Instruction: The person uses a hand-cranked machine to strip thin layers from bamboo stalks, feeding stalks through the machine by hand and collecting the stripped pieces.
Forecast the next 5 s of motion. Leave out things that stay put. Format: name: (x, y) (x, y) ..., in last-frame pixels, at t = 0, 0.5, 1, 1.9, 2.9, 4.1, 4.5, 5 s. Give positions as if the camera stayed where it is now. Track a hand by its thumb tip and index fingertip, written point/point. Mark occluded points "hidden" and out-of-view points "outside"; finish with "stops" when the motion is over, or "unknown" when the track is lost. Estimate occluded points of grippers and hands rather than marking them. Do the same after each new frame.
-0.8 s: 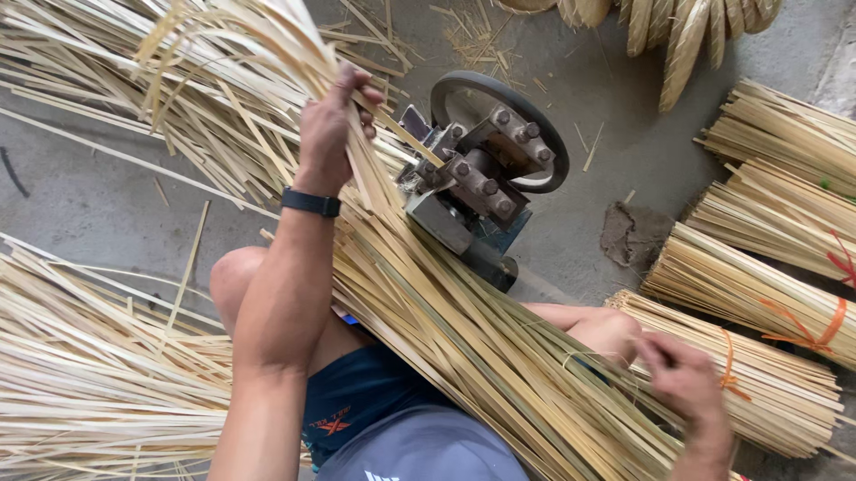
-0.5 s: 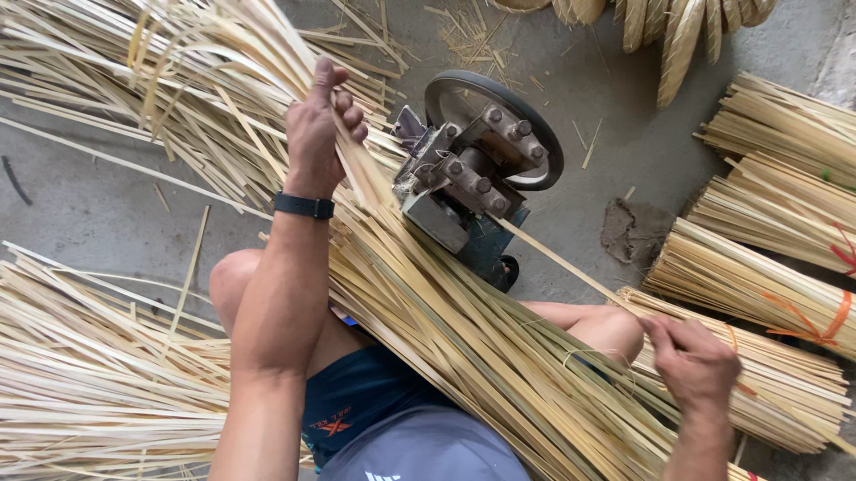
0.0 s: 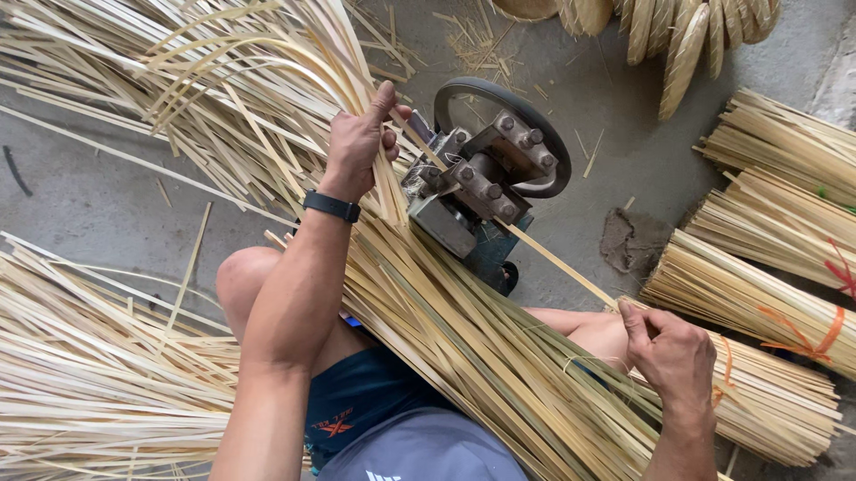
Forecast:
bunch of thin pale bamboo strips: (337, 73) (337, 74) (307, 70) (338, 73) (325, 74) (338, 75) (335, 73) (302, 72)
long flat bamboo strip: (568, 271) (419, 140) hidden hidden hidden hidden hidden hidden
long flat bamboo strip: hidden hidden (638, 346) (594, 288) (416, 137) hidden hidden hidden
long flat bamboo strip: hidden hidden hidden hidden (600, 364) (570, 276) (412, 140) hidden
long flat bamboo strip: hidden hidden hidden hidden hidden hidden (546, 324) (644, 328)
left hand: (389, 86)/(395, 99) (383, 84)/(395, 99) (340, 68)/(362, 82) (395, 94)/(398, 102) (364, 76)/(377, 90) (388, 92)/(394, 104) (382, 90)/(391, 101) (334, 71)/(356, 83)
right hand: (623, 309)/(632, 313) (529, 328)/(531, 319) (658, 358)/(663, 353) (658, 335)/(665, 338) (589, 348)/(585, 342) (629, 319)/(631, 314) (525, 315)/(524, 305) (655, 337)/(651, 337)

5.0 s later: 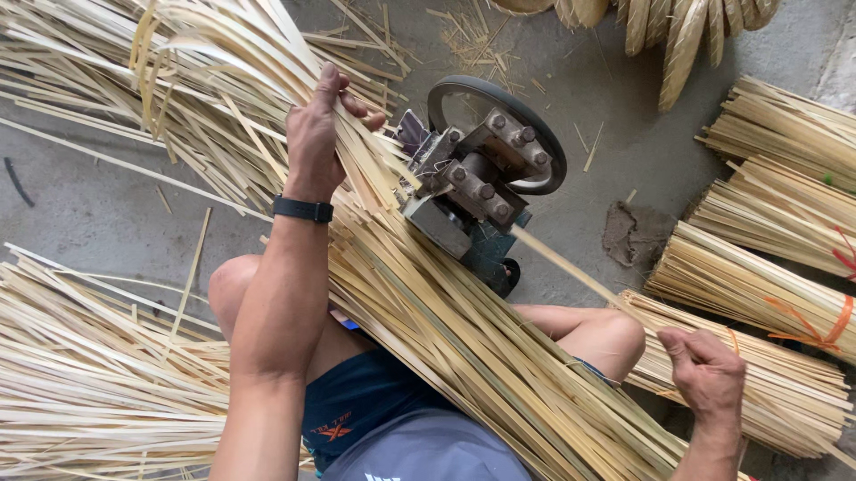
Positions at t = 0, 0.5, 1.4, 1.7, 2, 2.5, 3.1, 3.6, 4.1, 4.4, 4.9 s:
bunch of thin pale bamboo strips: (297, 73) (336, 74) (328, 77) (320, 73) (298, 76) (322, 76) (329, 75) (294, 75) (321, 75) (323, 75) (331, 79)
long flat bamboo strip: (649, 325) (563, 265) (411, 141) (407, 134) hidden hidden hidden hidden hidden hidden hidden
long flat bamboo strip: hidden hidden hidden (607, 354) (648, 324) (566, 268) (417, 149) (399, 141) hidden hidden hidden
long flat bamboo strip: hidden hidden hidden hidden hidden hidden hidden (656, 337) (609, 301) (554, 261) (413, 143)
left hand: (328, 71)/(351, 83) (385, 96)/(387, 107) (375, 91)/(383, 104) (358, 81)/(372, 94) (329, 71)/(351, 84) (367, 89)/(371, 103) (374, 91)/(385, 104) (333, 72)/(358, 84) (363, 88)/(373, 102) (323, 85)/(373, 89) (377, 91)/(391, 103)
right hand: (660, 335)/(656, 334) (602, 299)/(618, 301) (533, 325)/(532, 317) (587, 355)/(586, 337) (687, 354)/(694, 354) (636, 318)/(648, 319) (532, 323)/(530, 323) (676, 349)/(678, 350) (645, 327)/(654, 327) (639, 324)/(645, 324) (539, 328)/(541, 323)

